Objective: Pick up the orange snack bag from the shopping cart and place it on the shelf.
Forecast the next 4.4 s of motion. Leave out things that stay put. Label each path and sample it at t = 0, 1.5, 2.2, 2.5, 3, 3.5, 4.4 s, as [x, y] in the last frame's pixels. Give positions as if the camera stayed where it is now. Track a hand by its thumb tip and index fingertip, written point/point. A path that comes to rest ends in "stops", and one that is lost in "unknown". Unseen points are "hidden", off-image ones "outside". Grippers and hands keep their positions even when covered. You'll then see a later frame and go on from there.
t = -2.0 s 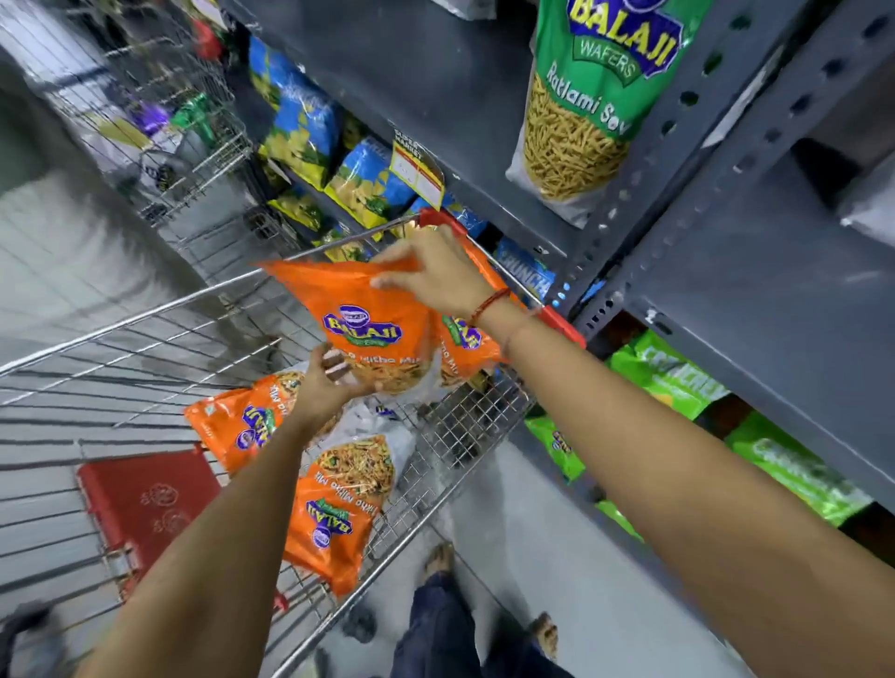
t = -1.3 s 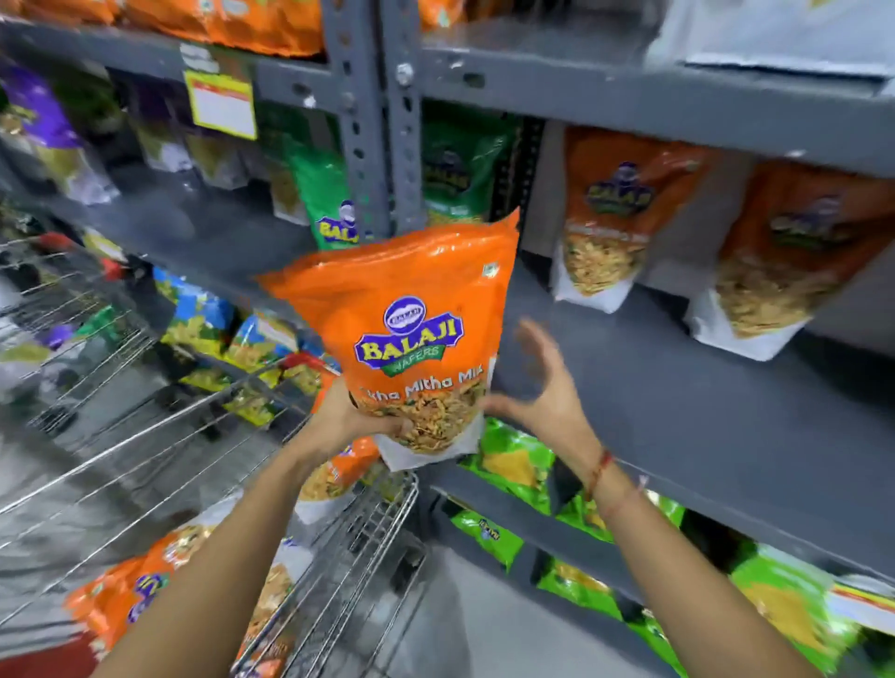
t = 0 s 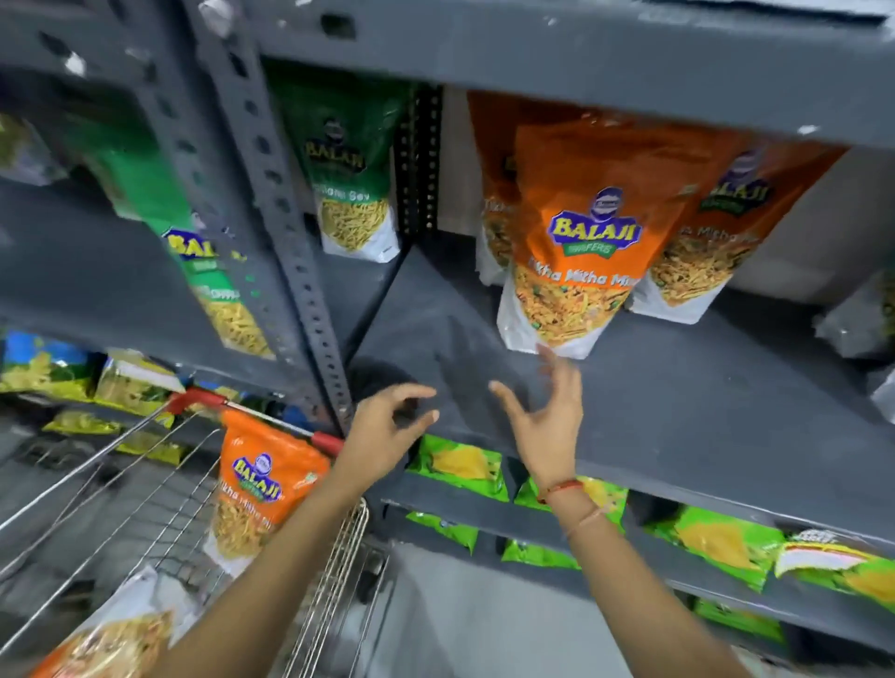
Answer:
orange Balaji snack bag: [259, 489] [191, 509] [190, 406] [367, 352] [679, 296] [752, 301] [771, 269]
left hand: [437, 413]/[435, 396] [226, 582]/[194, 539] [217, 494]/[190, 480] [365, 462]/[341, 443] [708, 382]/[672, 334] [758, 347]/[720, 319] [384, 419]/[381, 406]
right hand: [493, 381]/[534, 350] [193, 513]/[196, 519] [199, 357]/[212, 325] [382, 507]/[420, 399] [690, 417]/[745, 350] [768, 371]/[804, 320] [423, 397]/[430, 388]

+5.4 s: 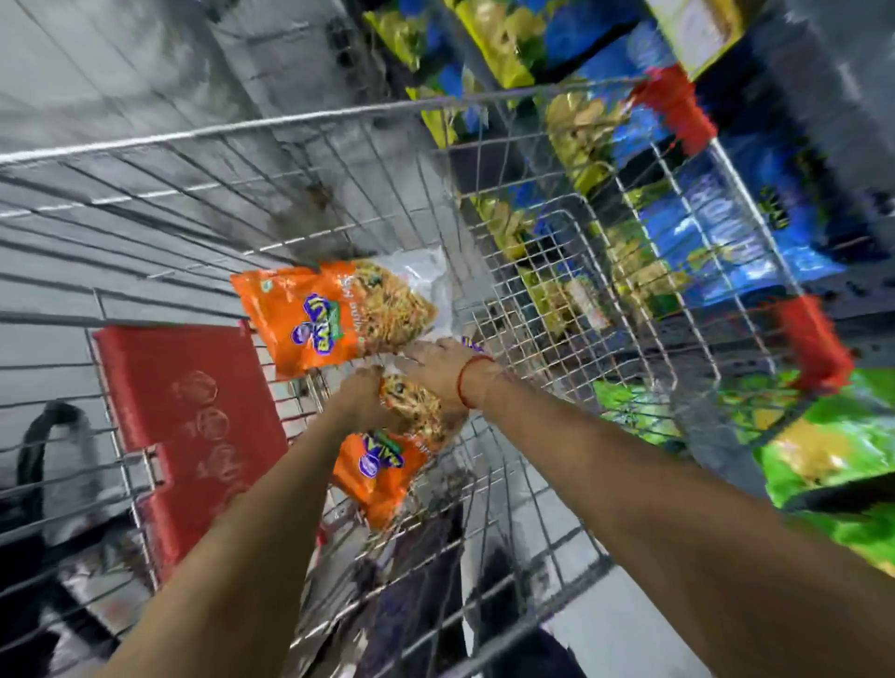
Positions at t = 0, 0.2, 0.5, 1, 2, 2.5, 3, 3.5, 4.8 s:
orange Balaji snack bag: [394, 440] [396, 441] [396, 441] [492, 359] hidden hidden hidden hidden hidden
orange Balaji snack bag: [343, 310] [343, 310] [343, 310] [343, 310] [343, 310] [343, 310] [343, 310] [343, 310] [357, 337]
left hand: [401, 419]/[376, 378] [410, 431]/[383, 378] [413, 431]/[397, 390] [470, 332]/[394, 259] unknown

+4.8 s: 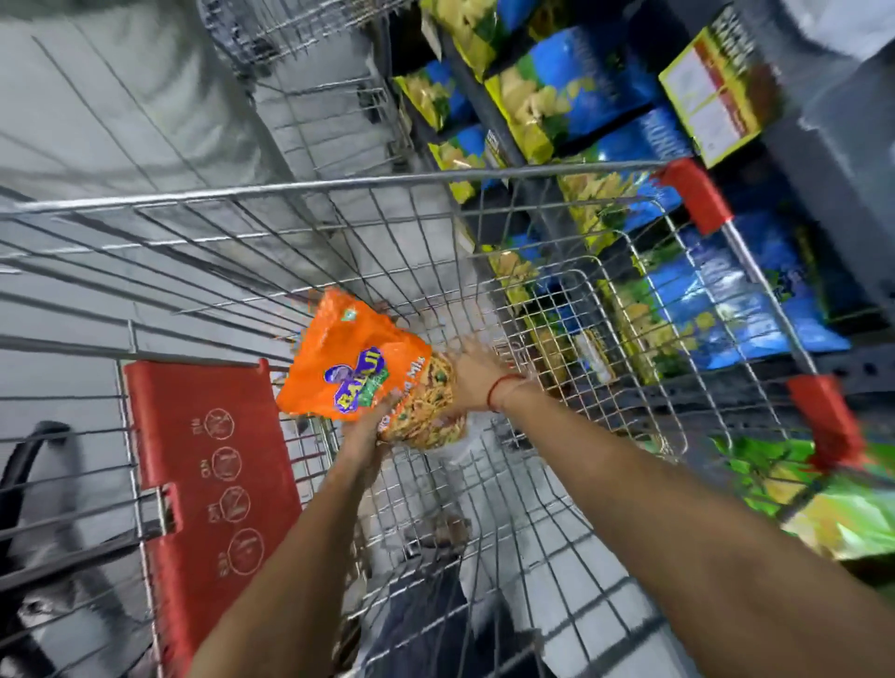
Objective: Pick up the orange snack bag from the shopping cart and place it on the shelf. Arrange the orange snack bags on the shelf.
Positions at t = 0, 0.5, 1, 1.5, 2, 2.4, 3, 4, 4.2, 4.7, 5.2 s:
orange Balaji snack bag: [378, 380] [600, 444] hidden hidden hidden hidden hidden hidden hidden hidden hidden
left hand: [402, 396]/[399, 399] [540, 389]/[510, 351] unknown
right hand: [433, 427]/[448, 362] [540, 445]/[574, 336] outside unknown

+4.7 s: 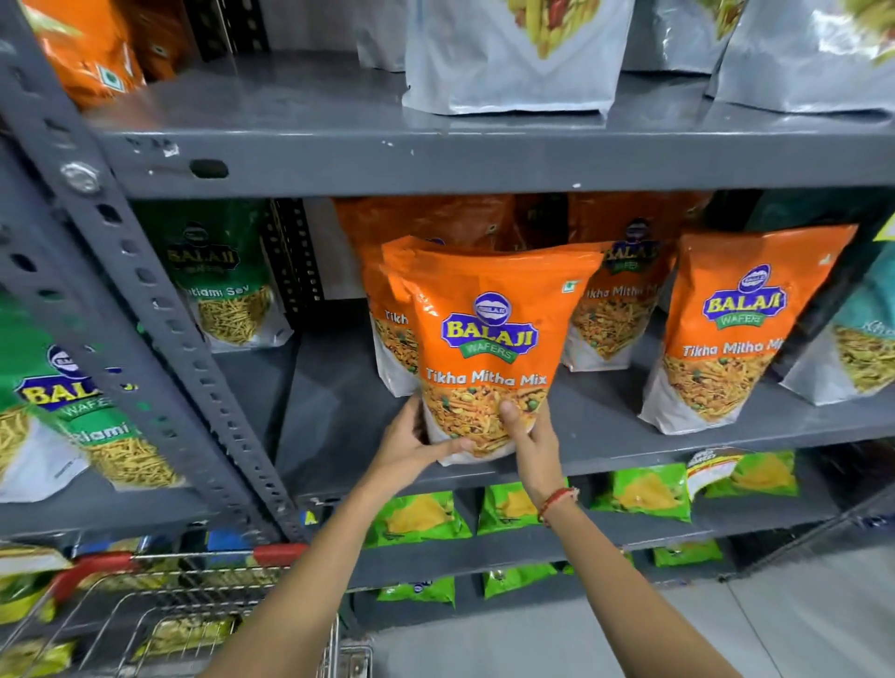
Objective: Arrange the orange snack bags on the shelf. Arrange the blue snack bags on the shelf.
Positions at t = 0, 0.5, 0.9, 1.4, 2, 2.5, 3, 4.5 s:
orange Balaji snack bag: [485, 350] [436, 349] stops
orange Balaji snack bag: [734, 326] [734, 326] [734, 326] [734, 326] [734, 326] [723, 326] [650, 330] hidden
teal-blue Balaji snack bag: [856, 333] [856, 333] [856, 333] [856, 333] [856, 333] [856, 333] [856, 333] outside
left hand: [475, 446]/[448, 393] [426, 435]/[370, 389] [568, 416]/[561, 401] [557, 337]/[552, 342] [550, 355]/[529, 342] [705, 417]/[651, 375] [649, 428]/[602, 388] [826, 380]/[782, 348]
right hand: [497, 402]/[507, 385] [475, 407]/[488, 388] [582, 381]/[606, 366] [595, 374]/[603, 355] [602, 387]/[601, 369] [750, 362]/[745, 345] [674, 385]/[667, 364] [886, 369]/[882, 360]

